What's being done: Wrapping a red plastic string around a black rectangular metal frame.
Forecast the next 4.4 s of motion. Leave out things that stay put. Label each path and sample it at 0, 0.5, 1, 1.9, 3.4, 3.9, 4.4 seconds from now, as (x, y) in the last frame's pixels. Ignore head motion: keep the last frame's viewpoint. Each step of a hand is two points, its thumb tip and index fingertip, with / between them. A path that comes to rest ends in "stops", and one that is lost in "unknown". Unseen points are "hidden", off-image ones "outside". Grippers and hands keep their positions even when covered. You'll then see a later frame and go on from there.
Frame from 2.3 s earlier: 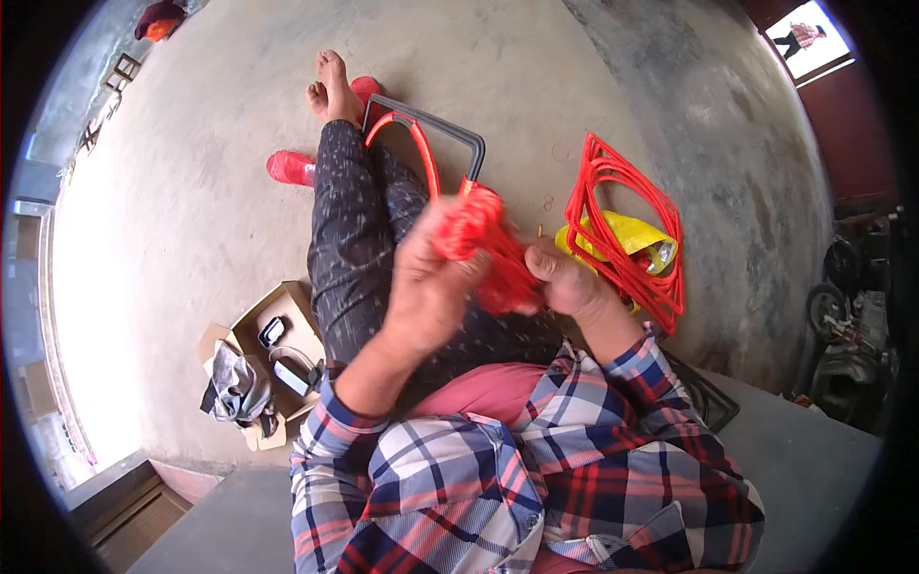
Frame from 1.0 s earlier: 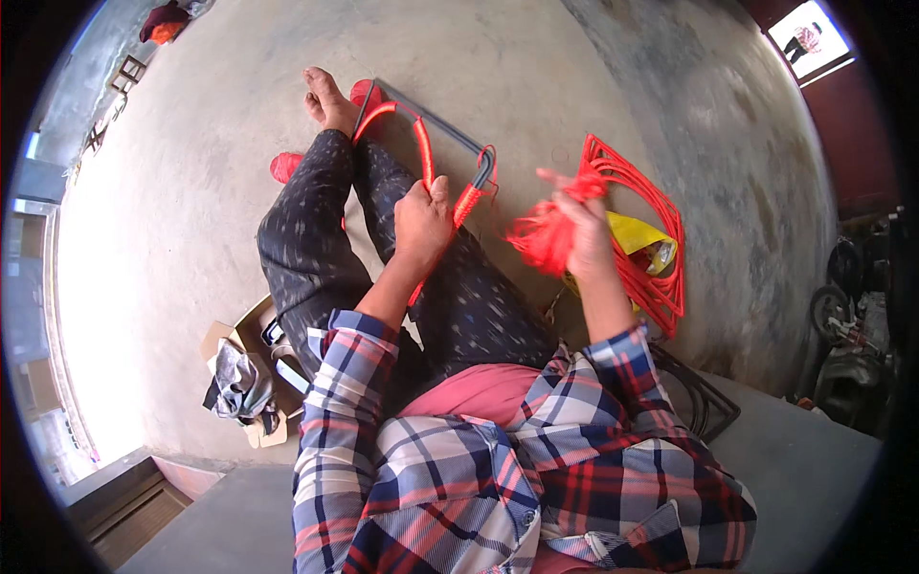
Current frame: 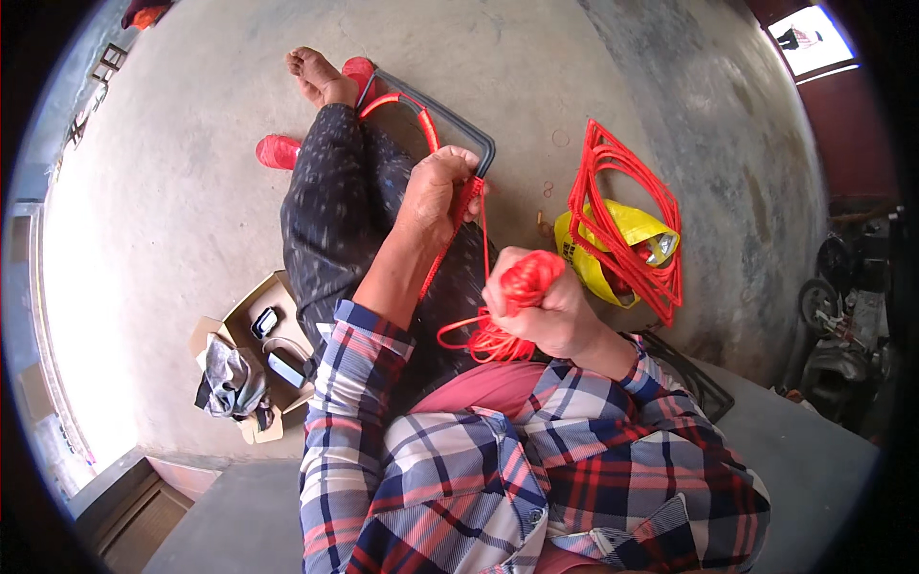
bundle of red plastic string: (514, 304) (537, 188) (502, 178) (570, 267) (486, 490) (623, 343) (459, 151)
left hand: (467, 168)/(478, 164) (448, 125)/(451, 130) (475, 143)/(488, 155) (557, 266)/(544, 236) (471, 157)/(485, 162) (472, 148)/(465, 147) (439, 129)/(449, 138)
right hand: (497, 318)/(511, 313) (556, 200)/(543, 175) (490, 195)/(502, 145) (599, 244)/(544, 248) (508, 513)/(528, 449) (617, 325)/(613, 319) (499, 166)/(503, 132)

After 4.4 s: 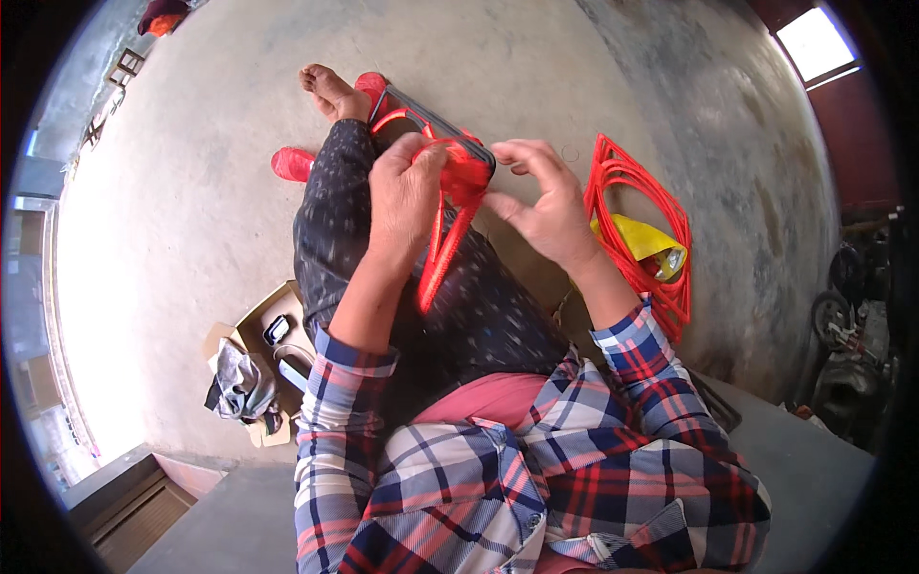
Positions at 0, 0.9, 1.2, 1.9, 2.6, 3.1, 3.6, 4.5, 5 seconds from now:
bundle of red plastic string: (459, 169) (641, 256) (543, 251) (474, 165) (568, 182) (568, 245) (538, 374) (641, 389) (609, 310)
left hand: (440, 148)/(450, 156) (500, 203)/(483, 174) (539, 260)/(547, 238) (434, 152)/(441, 141) (482, 185)/(490, 195) (483, 179)/(492, 191) (481, 175)/(494, 186) (475, 179)/(483, 186) (484, 205)/(473, 187)
right hand: (499, 184)/(501, 150) (666, 246)/(645, 222) (588, 241)/(513, 210) (505, 180)/(506, 150) (598, 132)/(568, 150) (665, 193)/(618, 229) (633, 373)/(535, 381) (707, 443)/(705, 417) (601, 292)/(595, 295)

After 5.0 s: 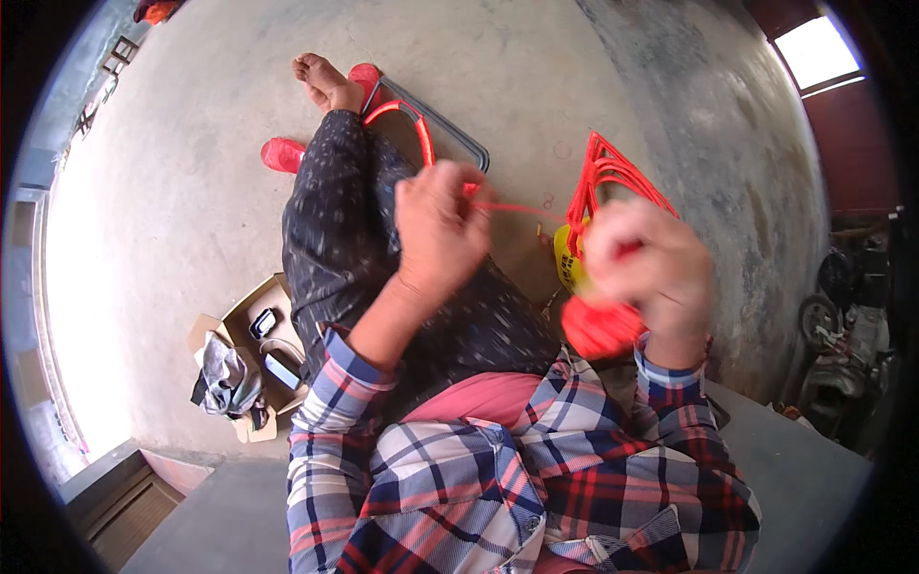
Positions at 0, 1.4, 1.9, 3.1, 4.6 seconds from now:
bundle of red plastic string: (606, 309) (623, 308) (585, 275) (419, 153) (530, 277)
left hand: (477, 198)/(467, 179) (465, 160)/(469, 166) (539, 277)/(523, 236) (410, 157)/(432, 132) (469, 185)/(478, 182)
right hand: (597, 290)/(593, 294) (666, 255)/(636, 253) (617, 241)/(592, 229) (521, 169)/(510, 153) (511, 273)/(511, 275)

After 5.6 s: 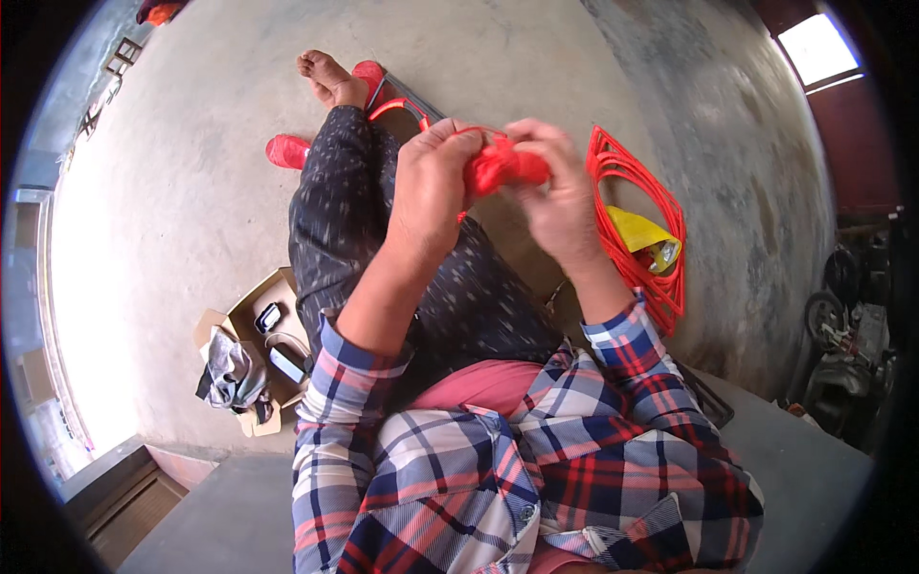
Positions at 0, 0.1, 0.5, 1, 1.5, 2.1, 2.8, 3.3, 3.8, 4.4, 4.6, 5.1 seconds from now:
bundle of red plastic string: (503, 168) (603, 150) (667, 278) (540, 266) (430, 161) (550, 191) (459, 491) (500, 168) (560, 119) (637, 276) (625, 255) (453, 174)
left hand: (474, 133)/(489, 146) (453, 137)/(466, 149) (457, 159)/(455, 164) (546, 279)/(544, 250) (416, 157)/(430, 138) (482, 187)/(476, 179) (477, 183)/(465, 171) (463, 152)/(466, 174) (448, 126)/(465, 147) (425, 134)/(455, 167) (493, 204)/(476, 188) (451, 173)/(458, 139)
right hand: (505, 171)/(512, 132) (624, 135)/(601, 113) (682, 265)/(668, 263) (560, 244)/(526, 242) (483, 179)/(478, 147) (600, 187)/(599, 186) (506, 490)/(470, 439) (495, 175)/(484, 159) (614, 107)/(600, 89) (657, 248)/(647, 258) (650, 226)/(629, 224) (569, 182)/(531, 187)

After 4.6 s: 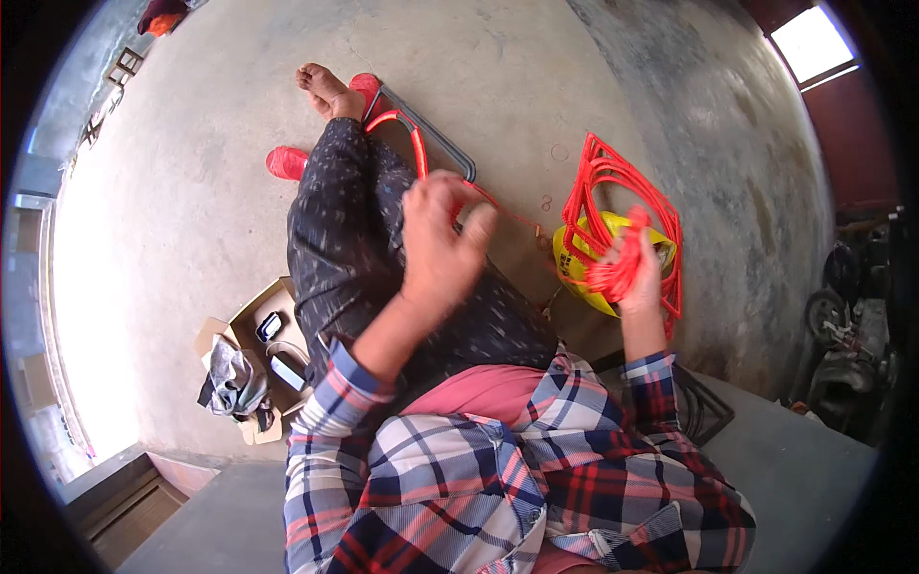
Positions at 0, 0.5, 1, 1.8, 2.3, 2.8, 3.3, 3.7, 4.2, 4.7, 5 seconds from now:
bundle of red plastic string: (622, 261) (445, 183) (484, 162) (509, 243) (541, 245) (467, 210) (604, 153) (609, 313) (625, 301) (535, 282) (515, 258)
left hand: (486, 211)/(469, 196) (443, 181)/(450, 148) (423, 166)/(408, 143) (431, 179)/(422, 192) (474, 218)/(469, 178) (436, 159)/(431, 187) (425, 170)/(437, 188) (408, 155)/(439, 184) (442, 187)/(444, 186) (525, 291)/(518, 260) (506, 226)/(519, 207)
right hand: (647, 232)/(625, 230) (563, 188)/(525, 194) (513, 163)/(510, 141) (495, 225)/(490, 243) (556, 236)/(531, 242) (459, 204)/(446, 180) (646, 148)/(617, 132) (621, 292)/(609, 292) (640, 281)/(625, 291) (558, 266)/(525, 263) (564, 211)/(513, 218)

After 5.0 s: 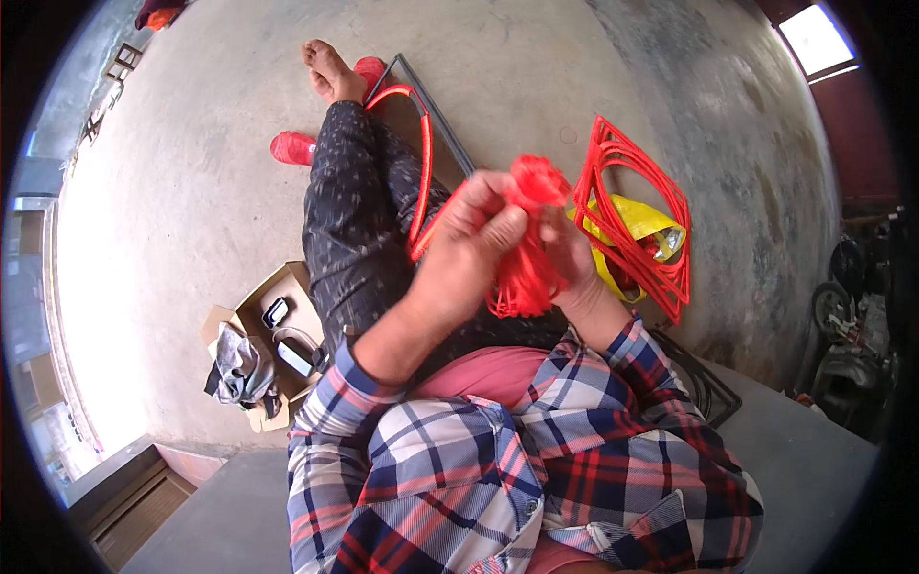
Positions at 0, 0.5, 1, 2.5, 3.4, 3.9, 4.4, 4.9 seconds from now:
bundle of red plastic string: (528, 241) (394, 154) (494, 166) (515, 222) (482, 179) (620, 121) (605, 265) (491, 214)
left hand: (520, 208)/(534, 189) (380, 119)/(391, 97) (455, 178)/(447, 159) (479, 197)/(473, 194) (452, 150)/(457, 163) (451, 152)/(463, 167) (432, 146)/(452, 178) (478, 198)/(487, 172)
right hand: (577, 194)/(526, 200) (596, 154)/(541, 135) (503, 172)/(512, 153) (502, 190)/(503, 192) (504, 187)/(492, 171) (636, 123)/(607, 109) (610, 260)/(595, 258) (539, 231)/(504, 235)

